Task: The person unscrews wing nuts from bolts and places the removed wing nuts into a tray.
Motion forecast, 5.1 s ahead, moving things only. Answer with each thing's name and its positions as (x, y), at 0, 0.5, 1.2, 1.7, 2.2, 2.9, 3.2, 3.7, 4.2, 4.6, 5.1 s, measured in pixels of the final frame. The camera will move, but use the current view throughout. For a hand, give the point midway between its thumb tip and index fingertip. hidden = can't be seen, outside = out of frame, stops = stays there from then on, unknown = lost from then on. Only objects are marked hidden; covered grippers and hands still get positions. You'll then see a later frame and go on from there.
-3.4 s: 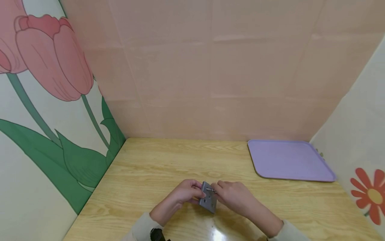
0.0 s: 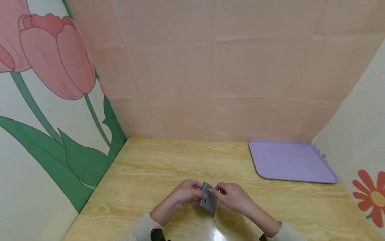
right hand: (219, 193) (220, 193) (221, 193) (220, 194) (219, 192) (222, 190) (221, 191) (219, 193) (222, 184) (222, 189) (222, 190)

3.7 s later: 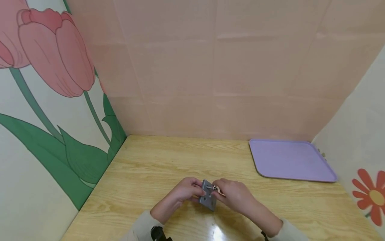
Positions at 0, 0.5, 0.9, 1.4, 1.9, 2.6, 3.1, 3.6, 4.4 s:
right hand: (220, 191) (222, 182) (222, 187) (222, 188) (220, 191) (223, 185) (222, 189) (222, 190) (221, 185)

